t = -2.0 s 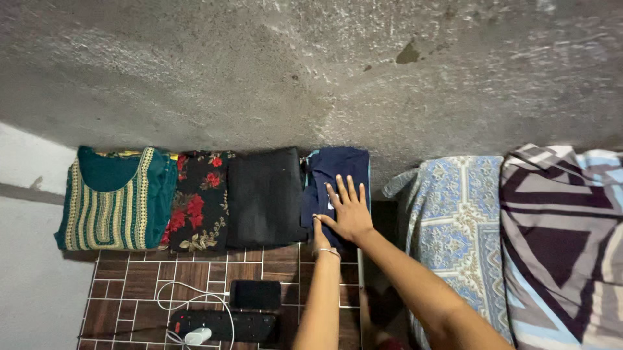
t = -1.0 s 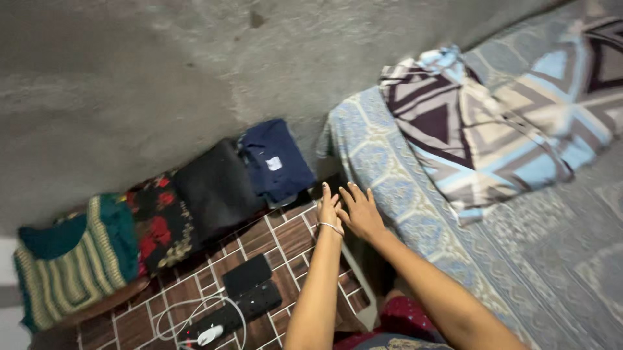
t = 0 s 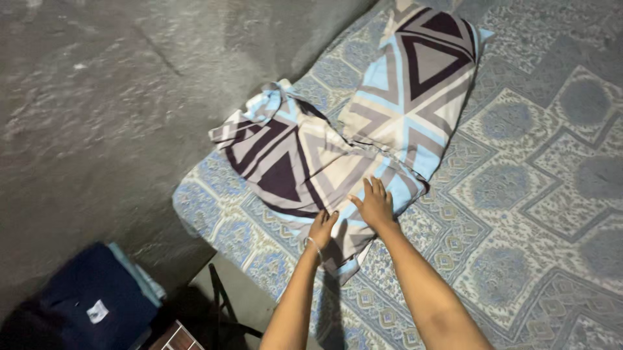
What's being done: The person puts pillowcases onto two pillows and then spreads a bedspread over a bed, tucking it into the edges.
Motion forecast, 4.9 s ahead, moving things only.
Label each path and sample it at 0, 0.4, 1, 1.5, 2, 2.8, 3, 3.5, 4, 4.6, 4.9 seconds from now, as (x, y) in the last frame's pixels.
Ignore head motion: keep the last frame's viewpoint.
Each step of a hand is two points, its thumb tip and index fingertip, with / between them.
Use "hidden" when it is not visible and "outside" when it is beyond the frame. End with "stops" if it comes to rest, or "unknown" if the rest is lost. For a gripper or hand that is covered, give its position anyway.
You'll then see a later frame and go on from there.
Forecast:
geometric patterned pillow: (316, 175) (320, 172) (309, 166) (442, 265) (436, 259) (490, 295) (536, 338) outside (600, 315) (553, 314) (536, 304)
left hand: (336, 213)/(324, 209) (333, 214)/(319, 211) (295, 210)/(333, 214) (385, 297)/(397, 300) (363, 291)/(375, 298) (427, 325)/(434, 302) (426, 347)/(442, 325) (445, 335)/(456, 342) (499, 346)/(488, 347) outside (471, 346)/outside
right hand: (350, 197)/(366, 177) (369, 178)/(398, 157) (366, 215)/(369, 212) outside/(504, 342) (465, 343)/(461, 334) (615, 308)/(589, 301) outside outside outside outside/(610, 333) (586, 322)/(578, 313)

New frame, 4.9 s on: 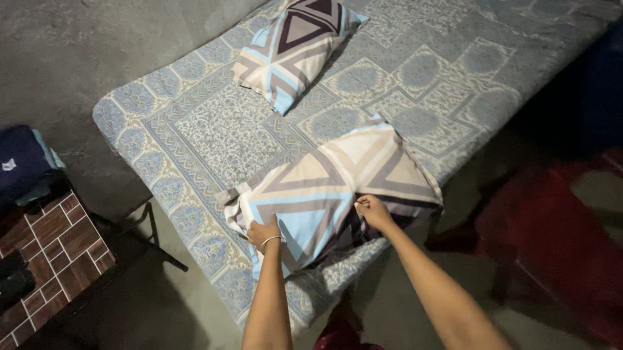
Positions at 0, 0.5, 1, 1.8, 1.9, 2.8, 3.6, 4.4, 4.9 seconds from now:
geometric patterned pillow: (331, 194) (336, 192) (340, 199) (337, 124) (344, 135) (341, 136) (556, 199) (576, 239) (576, 239)
left hand: (272, 215)/(253, 220) (235, 170)/(235, 178) (271, 175)/(252, 185) (263, 158)/(264, 160) (280, 180)/(282, 186) (292, 153)/(293, 150) (479, 206)/(483, 203) (494, 194)/(490, 192) (429, 145)/(425, 142)
right hand: (355, 203)/(356, 201) (348, 154)/(347, 141) (336, 144)/(338, 137) (391, 112)/(397, 122) (392, 142)/(397, 149) (398, 125)/(393, 130) outside (497, 184)/(494, 180) (435, 137)/(429, 137)

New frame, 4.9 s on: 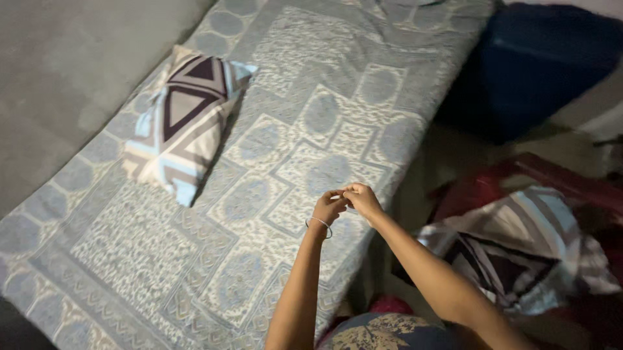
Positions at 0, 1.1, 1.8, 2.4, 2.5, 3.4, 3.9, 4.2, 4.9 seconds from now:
geometric patterned pillow: (187, 122) (187, 122) (187, 87) (270, 120) (273, 121) (297, 129) (297, 118) (336, 128) (516, 212)
left hand: (345, 200)/(342, 194) (208, 145)/(218, 158) (187, 120)/(193, 117) (240, 142)/(225, 149) (237, 147)/(220, 154) (255, 163)/(249, 168) (270, 138)/(268, 154) (295, 145)/(296, 146) (458, 198)/(451, 194)
right hand: (346, 193)/(341, 194) (232, 116)/(233, 122) (196, 76)/(197, 84) (305, 114)/(308, 127) (300, 118)/(299, 125) (324, 116)/(340, 110) (309, 94)/(322, 77) (343, 98)/(354, 82) (590, 205)/(614, 203)

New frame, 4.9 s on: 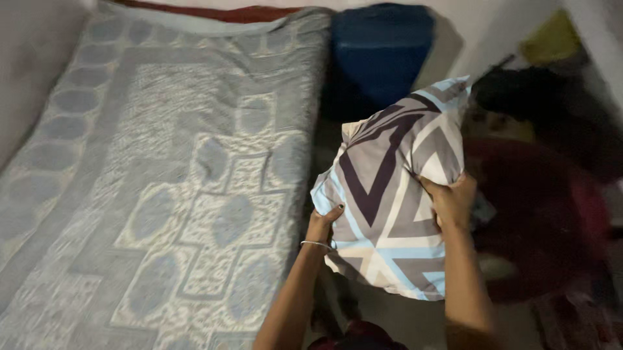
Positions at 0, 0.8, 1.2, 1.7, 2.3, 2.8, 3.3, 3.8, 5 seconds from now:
geometric patterned pillow: (394, 194) (454, 189) (454, 189) (454, 189) hidden hidden hidden hidden hidden
blue-grey patterned bedspread: (165, 204) (165, 204) (165, 204) (165, 204) (165, 204) (165, 204) (165, 204) (169, 95) (166, 72)
left hand: (340, 208)/(337, 206) (338, 223)/(307, 208) (288, 225)/(259, 223) (256, 199)/(233, 196) (251, 120)/(239, 128) (236, 102)/(229, 110) (226, 52)/(229, 66) (197, 53)/(202, 59) (205, 43)/(203, 52)
right hand: (421, 179)/(435, 170) (358, 234)/(354, 218) (299, 228)/(293, 212) (260, 199)/(250, 181) (258, 109)/(246, 97) (250, 81)/(245, 70) (246, 45)/(242, 35) (237, 29)/(240, 31) (225, 32)/(228, 21)

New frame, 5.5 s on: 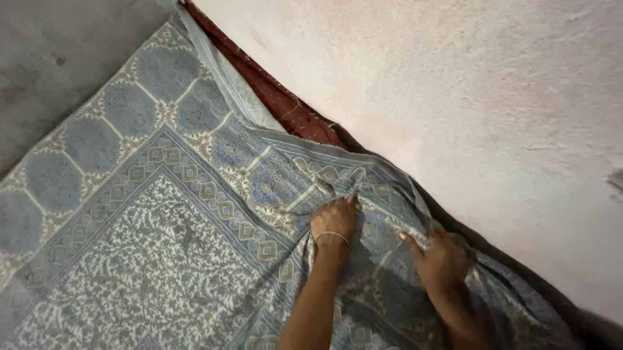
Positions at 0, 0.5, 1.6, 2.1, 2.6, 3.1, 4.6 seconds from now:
blue-grey patterned bedspread: (219, 248) (228, 236) (198, 290) (197, 298) (189, 312) (169, 314) (159, 264)
left hand: (352, 196)/(342, 210) (351, 162)/(338, 170) (412, 326)/(389, 277) outside/(396, 339) outside/(370, 322) (308, 293)/(286, 261) (294, 250)/(262, 222)
right hand: (401, 230)/(432, 233) (404, 202)/(427, 205) (465, 322)/(486, 300) (496, 311)/(516, 312) (421, 329)/(437, 312) (316, 275)/(327, 246) (292, 138)/(293, 137)

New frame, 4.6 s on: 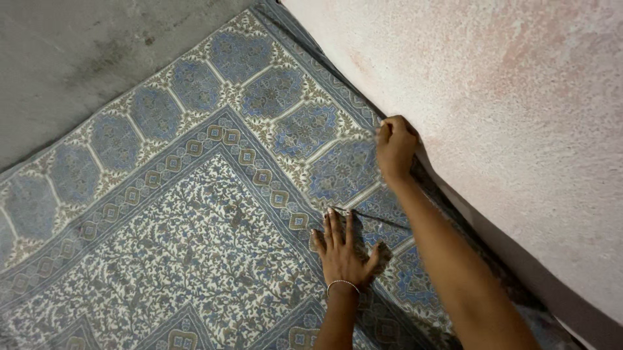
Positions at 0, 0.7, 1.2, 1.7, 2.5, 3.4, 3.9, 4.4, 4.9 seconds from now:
blue-grey patterned bedspread: (243, 243) (242, 252) (235, 260) (233, 269) outside outside outside outside outside
left hand: (378, 242)/(347, 210) (375, 246)/(343, 217) (371, 238)/(338, 212) (366, 229)/(332, 201) outside/(355, 337) outside outside outside outside
right hand: (382, 126)/(383, 125) (360, 147)/(376, 126) (361, 196)/(376, 160) (384, 207)/(409, 180) outside/(528, 349) outside outside outside outside

